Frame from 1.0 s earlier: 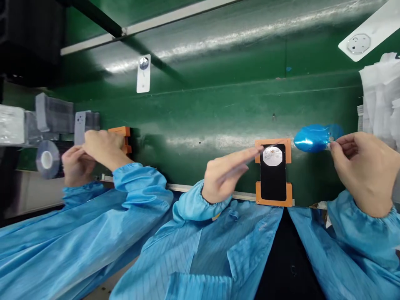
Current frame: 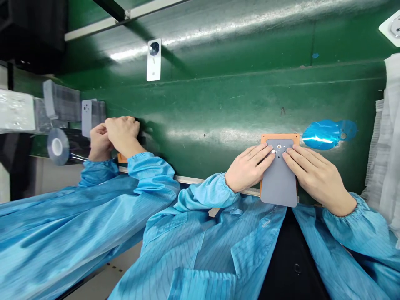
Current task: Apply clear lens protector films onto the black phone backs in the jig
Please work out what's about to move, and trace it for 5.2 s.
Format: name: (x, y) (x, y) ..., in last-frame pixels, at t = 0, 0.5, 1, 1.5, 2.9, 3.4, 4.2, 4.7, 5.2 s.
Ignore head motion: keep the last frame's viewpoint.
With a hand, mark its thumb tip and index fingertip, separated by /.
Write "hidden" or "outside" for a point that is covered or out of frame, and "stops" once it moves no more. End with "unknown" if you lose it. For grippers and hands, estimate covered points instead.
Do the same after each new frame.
white phone back panel: (279, 172) (279, 170) (279, 170) (326, 178) (331, 6) stops
white phone back panel: (154, 59) (154, 59) (154, 59) (154, 59) hidden hidden hidden (242, 117) (248, 119)
left hand: (266, 163)/(275, 156) (263, 172)/(276, 161) (265, 178)/(273, 164) (286, 167)/(286, 144) unknown
right hand: (295, 165)/(284, 156) (292, 172)/(282, 155) (293, 180)/(282, 166) (312, 175)/(309, 163) unknown

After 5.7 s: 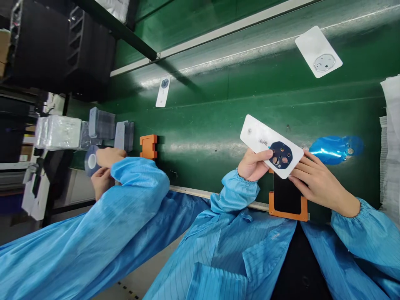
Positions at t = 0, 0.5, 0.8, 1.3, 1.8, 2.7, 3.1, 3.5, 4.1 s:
white phone back panel: (271, 146) (270, 147) (283, 152) (286, 159) (300, 164) (291, 182) (287, 190) (290, 188) (288, 184)
left hand: (276, 150)/(273, 135) (285, 150)/(275, 144) (281, 154)/(288, 155) (290, 160)/(298, 156) (297, 169)/(308, 151) unknown
right hand: (293, 175)/(284, 173) (307, 177)/(302, 175) (299, 159)/(298, 160) (303, 159)/(301, 158) (307, 156)/(301, 157) (336, 169)/(340, 170) (306, 188)/(294, 178) (307, 183)/(292, 173) (300, 187)/(288, 170)

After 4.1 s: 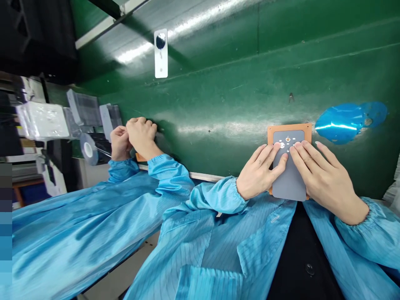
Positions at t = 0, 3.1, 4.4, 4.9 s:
white phone back panel: (289, 165) outside stops
white phone back panel: (161, 53) (245, 131) (263, 114) (292, 129)
left hand: (276, 170)/(287, 157) (235, 116)/(244, 115) (279, 130)/(272, 128) (287, 134)/(289, 138)

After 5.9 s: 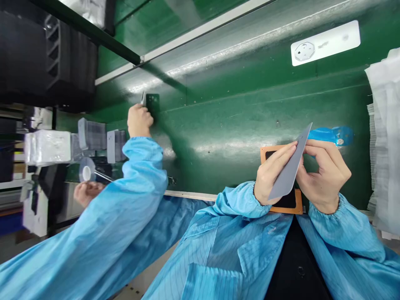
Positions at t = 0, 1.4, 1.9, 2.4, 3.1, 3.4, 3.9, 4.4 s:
white phone back panel: (291, 164) (282, 182) (282, 179) (328, 170) (340, 167) (307, 39) (294, 67) (294, 67)
round camera lens protector: hidden hidden hidden hidden hidden (262, 57) (272, 72) (272, 72)
left hand: (292, 175)/(301, 150) (271, 181)/(278, 167) (269, 190)/(278, 174) (287, 173)/(281, 152) (308, 180)/(303, 180) (255, 63)/(247, 66) (289, 120)/(285, 115) (310, 142)/(320, 126)
right hand: (298, 153)/(292, 153) (291, 177)/(276, 165) (295, 187)/(281, 170) (328, 174)/(326, 165) (335, 165)/(332, 164) (327, 169)/(326, 161) (335, 180)/(336, 169) (319, 172)/(324, 149)

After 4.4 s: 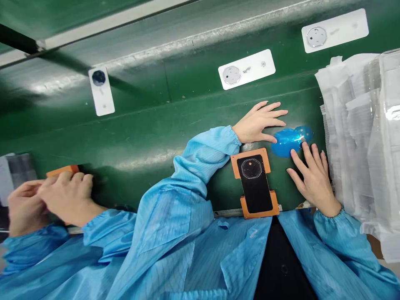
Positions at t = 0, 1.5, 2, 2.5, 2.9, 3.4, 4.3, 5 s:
bunch of blue peel-off films: (292, 141) (285, 142) (284, 145) (285, 146) (283, 152) (284, 153) (254, 112) (260, 106)
left hand: (280, 144)/(286, 127) (285, 143)/(286, 125) (282, 138)/(285, 122) (284, 133)/(284, 121) (281, 138)/(285, 124) (281, 130)/(282, 123) (250, 101)/(263, 117) unknown
right hand: (290, 170)/(292, 150) (276, 148)/(290, 133) (277, 147)/(288, 131) (283, 148)/(288, 145) (285, 154)/(285, 148) (283, 155)/(285, 149) (245, 122)/(255, 119) (255, 113)/(256, 97)

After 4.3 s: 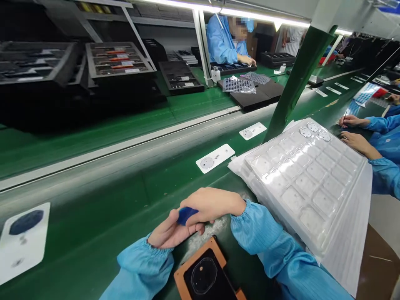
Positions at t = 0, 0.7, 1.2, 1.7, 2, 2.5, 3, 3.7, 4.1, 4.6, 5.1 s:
bunch of blue peel-off films: (187, 216) (195, 206) (186, 204) (184, 206) (184, 207) (185, 208) (183, 207) (180, 203) (185, 201) (189, 203) (189, 202)
right hand: (184, 226)/(191, 219) (192, 211)/(190, 199) (189, 211)/(172, 197) (188, 213)/(174, 206) (185, 216)/(171, 204) (185, 215)/(172, 206) (184, 212)/(172, 206) (196, 205)/(182, 182) (194, 200)/(181, 193) (201, 196)/(197, 196) (202, 197)/(187, 193)

